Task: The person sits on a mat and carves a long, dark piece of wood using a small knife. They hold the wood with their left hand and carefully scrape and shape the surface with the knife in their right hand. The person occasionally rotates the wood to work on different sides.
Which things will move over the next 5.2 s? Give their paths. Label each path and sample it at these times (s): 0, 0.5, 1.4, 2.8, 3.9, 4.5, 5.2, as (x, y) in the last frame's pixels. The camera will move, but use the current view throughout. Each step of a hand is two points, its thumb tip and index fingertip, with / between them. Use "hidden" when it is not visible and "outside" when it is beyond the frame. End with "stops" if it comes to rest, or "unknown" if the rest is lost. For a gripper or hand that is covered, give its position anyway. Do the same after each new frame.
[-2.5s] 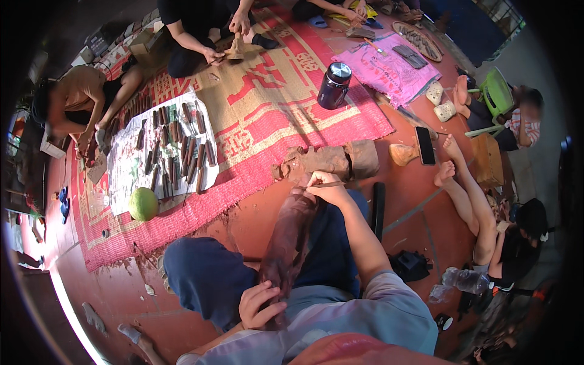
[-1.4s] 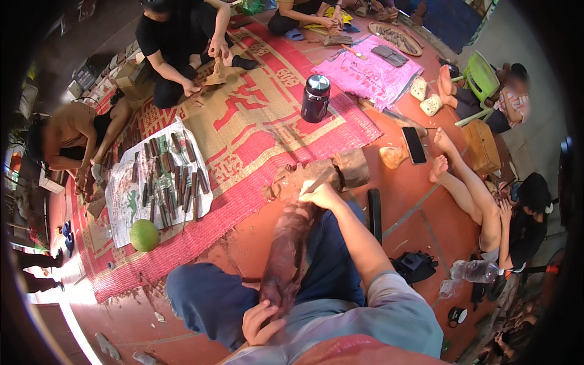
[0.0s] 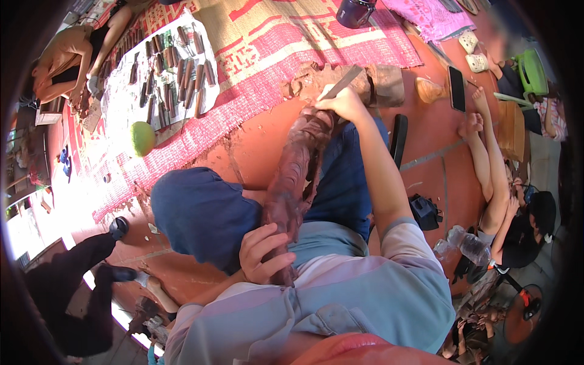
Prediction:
long dark wood carving: (293, 182) (291, 181) (290, 180) (293, 183) (295, 181) (294, 186) (282, 194)
small flat carving knife: (339, 86) (350, 95) (351, 94) (345, 87) (341, 85) (370, 114) (329, 94)
left hand: (287, 259)/(293, 253) (289, 261)/(291, 253) (288, 260)/(292, 253) (290, 258)/(290, 253) (289, 256)/(278, 247) (299, 262)/(287, 245) (297, 256)/(286, 241)
right hand: (321, 104)/(323, 99) (322, 110)/(324, 107) (324, 111)/(326, 107) (322, 103)/(323, 100) (317, 103)/(319, 100) (344, 112)/(347, 108) (308, 100)/(312, 101)

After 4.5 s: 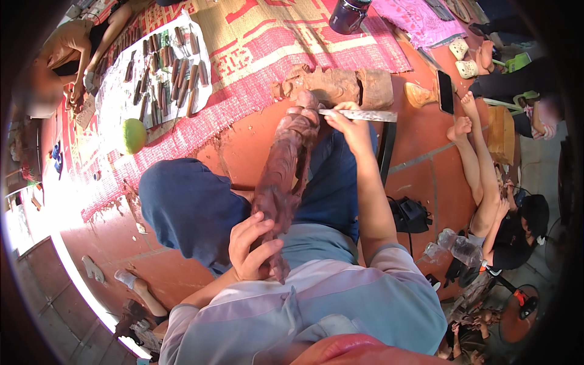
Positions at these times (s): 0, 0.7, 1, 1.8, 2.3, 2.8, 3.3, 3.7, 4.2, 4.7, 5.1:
long dark wood carving: (283, 179) (271, 186) (287, 179) (298, 188) (293, 188) (303, 183) (302, 180) (305, 187) (304, 180) stops
small flat carving knife: (359, 115) (319, 94) (380, 121) (380, 145) (349, 124) (346, 128) (350, 127) (363, 133) (353, 111) (351, 105) (357, 121)
left hand: (288, 257)/(276, 239) (286, 251)/(275, 234) (278, 253)/(267, 230) (277, 240)/(275, 228) (277, 242)/(261, 220) (299, 242)/(302, 228) (306, 244)/(322, 231) (314, 252)/(332, 243) (317, 257)/(332, 247) stops
right hand: (334, 112)/(336, 109) (299, 101)/(302, 101) (355, 110)/(359, 107) (360, 127)/(362, 127) (330, 116)/(325, 107) (334, 113)/(327, 106) (343, 110)/(338, 101) (340, 126)/(343, 125) (328, 114)/(333, 115) (329, 109)/(336, 110) (328, 115)/(337, 119)

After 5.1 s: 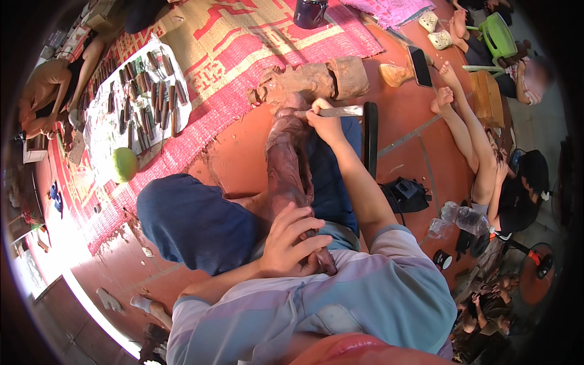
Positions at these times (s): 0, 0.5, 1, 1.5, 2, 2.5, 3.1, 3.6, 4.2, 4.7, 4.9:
long dark wood carving: (289, 178) (289, 179) (287, 177) (285, 179) (284, 174) (263, 177) (267, 179) (264, 181) (262, 175) (262, 171) (265, 172)
small flat carving knife: (336, 111) (327, 119) (333, 103) (348, 93) (354, 92) (333, 110) (328, 109) (317, 102) (314, 99) (299, 91) (320, 91)
left hand: (311, 249)/(327, 239) (312, 250)/(326, 238) (310, 251)/(321, 239) (304, 249)/(316, 237) (289, 247)/(300, 235) (242, 245)/(224, 214) (272, 249)/(243, 235) (277, 263)/(270, 249) (277, 263)/(270, 252) (277, 258)/(271, 249) (276, 256)/(271, 248)
right hand: (307, 111)/(315, 113) (303, 113)/(311, 118) (304, 108)/(307, 107) (325, 93)/(326, 92) (329, 87)/(330, 87) (313, 105)/(315, 99) (310, 103)/(309, 99) (297, 101)/(296, 98) (291, 99)/(293, 99) (275, 101)/(280, 101) (293, 98)/(296, 96)

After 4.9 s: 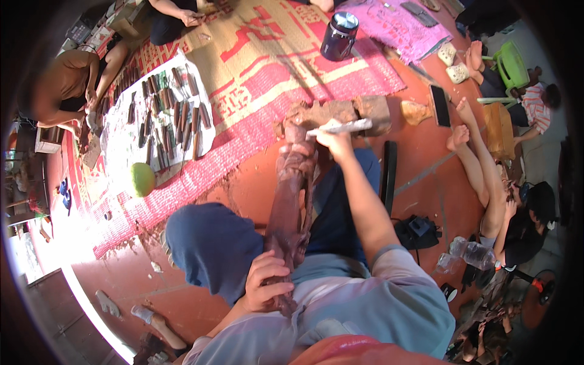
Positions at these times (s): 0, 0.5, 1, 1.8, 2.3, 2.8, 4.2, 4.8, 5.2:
small flat carving knife: (342, 128) (325, 128) (338, 129) (322, 130) (330, 130) (326, 130) (325, 126) (324, 132) (329, 129)
right hand: (316, 133)/(318, 132) (301, 136)/(303, 134) (314, 129)/(317, 128) (297, 133)/(300, 132) (305, 134)/(307, 132) (300, 135)/(304, 133) (301, 132)/(303, 131) (297, 136)/(300, 133) (303, 134)/(306, 132)

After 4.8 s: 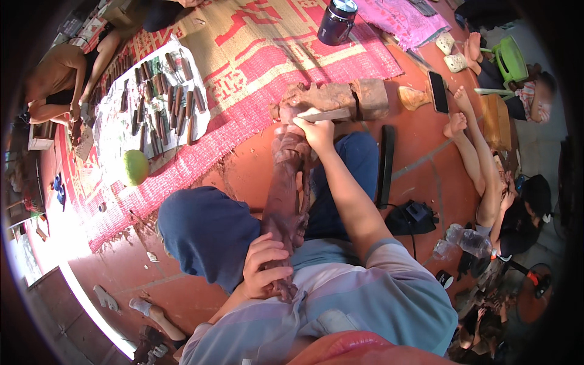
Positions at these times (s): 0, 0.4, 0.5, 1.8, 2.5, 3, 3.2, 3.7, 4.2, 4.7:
small flat carving knife: (324, 116) (330, 113) (339, 113) (312, 98) (330, 105) (333, 107) (321, 106) (338, 108) (319, 110) (337, 106)
left hand: (297, 287)/(291, 269) (299, 286)/(292, 269) (298, 286)/(291, 269) (287, 262)/(285, 260) (291, 273)/(287, 259) (295, 281)/(289, 265) unknown
right hand: (297, 119)/(300, 117) (304, 118)/(306, 116) (310, 115)/(313, 114) (288, 109)/(294, 109) (305, 109)/(309, 109) (307, 111)/(310, 110) (300, 114)/(303, 113) (310, 111)/(314, 111) (298, 117)/(300, 116) (311, 111)/(312, 110)

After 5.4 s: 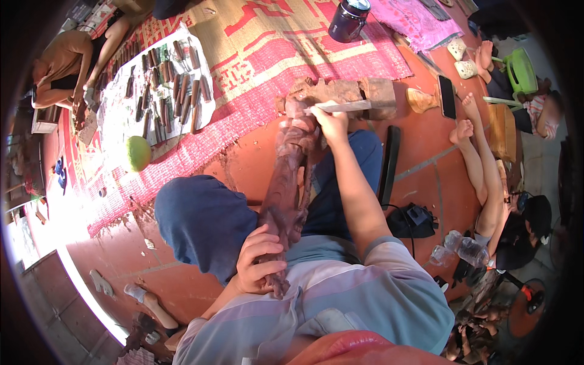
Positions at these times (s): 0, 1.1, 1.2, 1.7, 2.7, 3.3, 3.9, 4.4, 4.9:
long dark wood carving: (286, 192) (284, 192) (285, 192) (285, 191) (287, 191) (288, 191) (299, 198) (293, 187) (297, 192)
small flat carving knife: (341, 107) (323, 130) (325, 126) (332, 112) (324, 114) (321, 118) (311, 122) (311, 116) (311, 114)
left hand: (289, 276)/(284, 263) (289, 275)/(286, 265) (289, 275)/(288, 265) (289, 277)/(287, 267) (288, 276)/(284, 266) (282, 273)/(276, 267) (268, 263)/(259, 255) (268, 236)/(264, 224) (274, 252)/(265, 242)
right hand: (313, 109)/(314, 107) (308, 115)/(314, 115) (312, 121)/(319, 123) (319, 108)/(321, 114) (315, 110)/(317, 117) (310, 112)/(313, 117) (301, 120)/(307, 123) (301, 114)/(305, 113) (301, 112)/(304, 113)

